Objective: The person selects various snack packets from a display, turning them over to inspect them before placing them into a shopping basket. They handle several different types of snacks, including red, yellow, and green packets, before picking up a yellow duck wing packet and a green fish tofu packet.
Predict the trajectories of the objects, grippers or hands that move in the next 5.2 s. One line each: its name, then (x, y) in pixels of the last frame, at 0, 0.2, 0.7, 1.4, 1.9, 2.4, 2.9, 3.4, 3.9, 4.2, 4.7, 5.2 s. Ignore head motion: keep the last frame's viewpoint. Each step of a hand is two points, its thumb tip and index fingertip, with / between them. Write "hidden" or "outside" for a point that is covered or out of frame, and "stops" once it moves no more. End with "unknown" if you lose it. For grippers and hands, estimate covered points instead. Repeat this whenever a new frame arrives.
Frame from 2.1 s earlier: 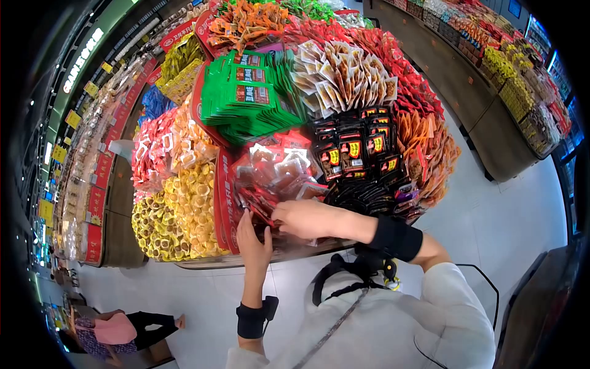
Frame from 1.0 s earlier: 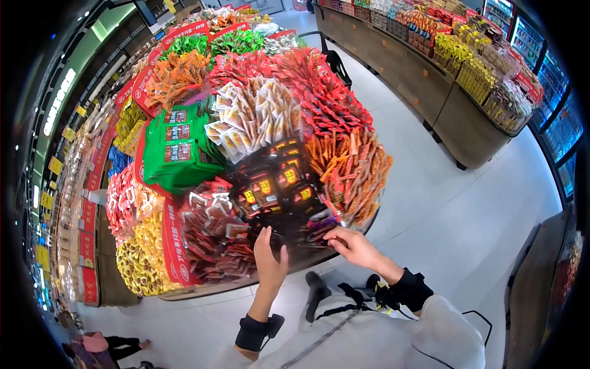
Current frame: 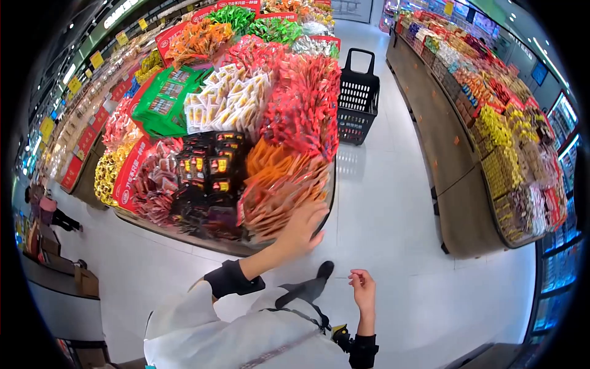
black wheeled shopping basket: (356, 105) (356, 105) (356, 105) (356, 105) (361, 87) (355, 92) (353, 94) (348, 100) (350, 98) (351, 98) (356, 90) (356, 92)
left hand: (322, 232)/(327, 211) (353, 200)/(356, 181) (394, 147)/(393, 133) (411, 108)/(408, 101) (392, 76)/(388, 75) (388, 66)/(383, 66) (387, 55)/(383, 56) (364, 49)/(356, 52) (360, 50)/(356, 51) (360, 51)/(356, 52) (367, 49)/(367, 52) (373, 53)/(374, 56)
right hand: (355, 275)/(352, 273) (383, 243)/(380, 242) (414, 168)/(411, 168) (433, 124)/(430, 126) (416, 82)/(413, 82) (406, 67)/(404, 67) (403, 56)/(402, 57) (387, 45)/(385, 46) (371, 40)/(369, 41) (364, 43)/(360, 43) (364, 47)/(362, 47) (366, 54)/(365, 55)

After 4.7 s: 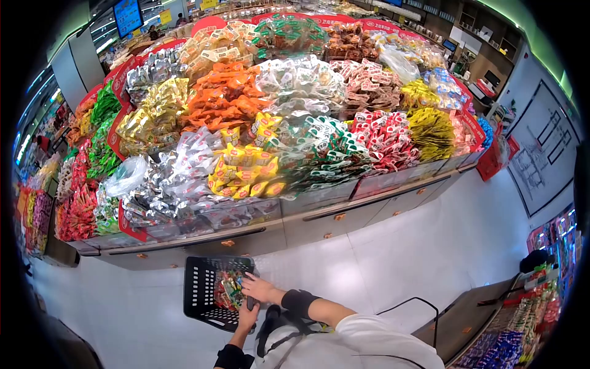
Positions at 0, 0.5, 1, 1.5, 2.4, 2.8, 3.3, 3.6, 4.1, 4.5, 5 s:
black wheeled shopping basket: (219, 291) (225, 292) (227, 294) (212, 301) (186, 317) (172, 311) (158, 303) (155, 299) (155, 297) (148, 294) (140, 290)
left hand: (257, 304)/(255, 305) (263, 318)/(258, 321) (260, 327)/(255, 327) (237, 340)/(233, 340) (195, 352)/(189, 353) (174, 337)/(169, 336) (148, 313)/(145, 309) (139, 304)/(136, 298) (135, 308)/(131, 294) (129, 306)/(125, 293) (123, 303)/(120, 290)
right hand: (254, 296)/(246, 291) (265, 302)/(259, 300) (263, 308)/(260, 307) (238, 323)/(236, 321) (193, 336)/(192, 335) (170, 320)/(167, 319) (147, 294)/(140, 292) (136, 283)/(133, 274) (132, 279)/(135, 281) (127, 275)/(130, 278) (122, 274)/(125, 276)

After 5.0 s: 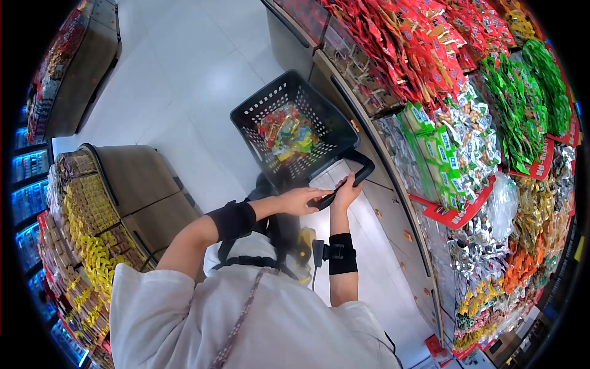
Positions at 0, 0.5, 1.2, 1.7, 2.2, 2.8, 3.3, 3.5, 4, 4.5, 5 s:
yellow duck wing packet: hidden (286, 136) (286, 136) (286, 136) (286, 136) (286, 129) (282, 107) (278, 105) (276, 103) (266, 117) (257, 130)
left hand: (315, 210)/(332, 191) (283, 158)/(290, 151) (261, 126)/(266, 121) (285, 111)/(285, 107) (290, 115)/(289, 113) (287, 115)/(286, 113) (282, 92)/(281, 89) (273, 80)/(273, 81) (246, 57)/(247, 60) (225, 58)/(227, 61) (217, 59)/(218, 63)
right hand: (353, 173)/(352, 177) (349, 169)/(348, 174) (289, 137)/(294, 134) (290, 141)/(292, 139) (290, 138)/(290, 135) (292, 138)/(291, 136) (301, 129)/(299, 128) (303, 121)/(300, 120) (286, 141)/(289, 137) (274, 167)/(280, 161) (261, 190)/(261, 181)

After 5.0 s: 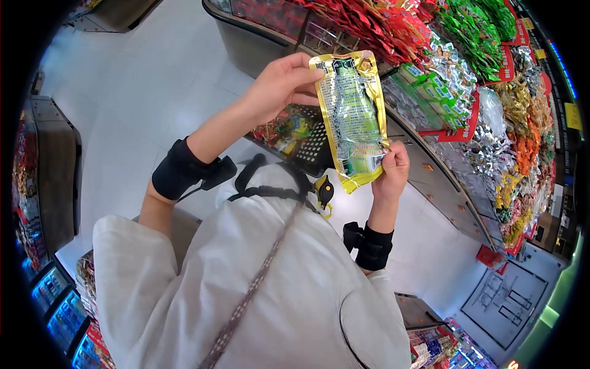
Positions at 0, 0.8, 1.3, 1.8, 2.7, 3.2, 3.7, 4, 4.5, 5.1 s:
yellow duck wing packet: (352, 120) (358, 84) (359, 105) (340, 118) (368, 168) (438, 232) (465, 219) (492, 193) (506, 178) (545, 179)
left hand: (321, 71)/(318, 74) (344, 69)/(340, 71) (343, 91)/(343, 84) (324, 106)/(322, 103) (363, 157)/(363, 154) (441, 224)/(443, 220) (472, 209)/(470, 207) (495, 184)/(494, 181) (513, 174)/(513, 171) (542, 137)/(541, 133)
right hand: (389, 156)/(381, 153) (366, 111)/(375, 103) (376, 117)/(375, 113) (362, 126)/(363, 123) (386, 180)/(389, 173) (449, 238)/(450, 235) (477, 225)/(476, 222) (501, 199)/(501, 196) (513, 185)/(514, 180) (550, 190)/(552, 188)

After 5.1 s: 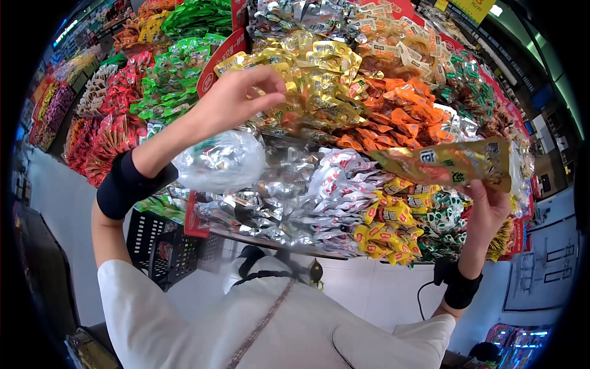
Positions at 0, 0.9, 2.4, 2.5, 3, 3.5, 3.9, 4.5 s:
yellow duck wing packet: (447, 164) (361, 32) (326, 53) stops
yellow duck wing packet: hidden hidden hidden hidden (338, 72) (347, 83) (350, 61) (330, 65)
left hand: (280, 97)/(279, 91) (298, 59)/(302, 58) (301, 50)/(297, 53) (301, 51)/(297, 54) (293, 38)/(294, 39) (270, 45)/(271, 41) (259, 82)/(260, 76) (300, 82)/(302, 68)
right hand: (475, 181)/(483, 167) (380, 25)/(380, 23) (313, 60)/(323, 60) (312, 63)/(321, 63) (355, 50)/(359, 52) (364, 84)/(367, 82) (378, 52)/(377, 56) (365, 50)/(365, 55)

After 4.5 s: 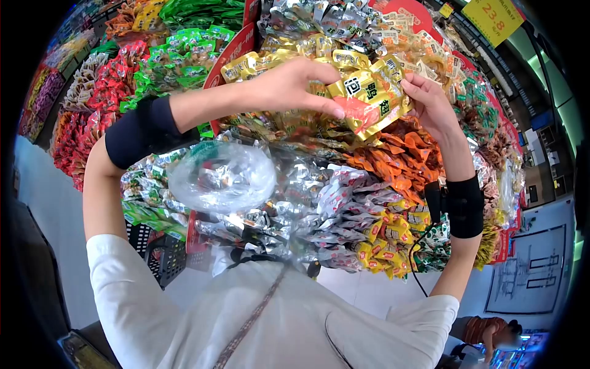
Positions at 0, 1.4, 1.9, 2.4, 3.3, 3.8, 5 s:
yellow duck wing packet: (371, 96) (364, 71) (342, 98) (345, 102) (346, 100) (353, 104) (361, 103)
left hand: (340, 115)/(339, 94) (290, 89)/(288, 79) (282, 109)/(285, 100) (288, 116)/(291, 103) (305, 107)/(311, 102) (297, 113)/(305, 103) (295, 112)/(303, 104)
right hand: (405, 82)/(402, 86) (403, 69)/(406, 62) (359, 103)/(363, 100) (369, 101)/(373, 97) (368, 104)/(373, 100) (366, 106)/(370, 100) (387, 90)/(389, 88)

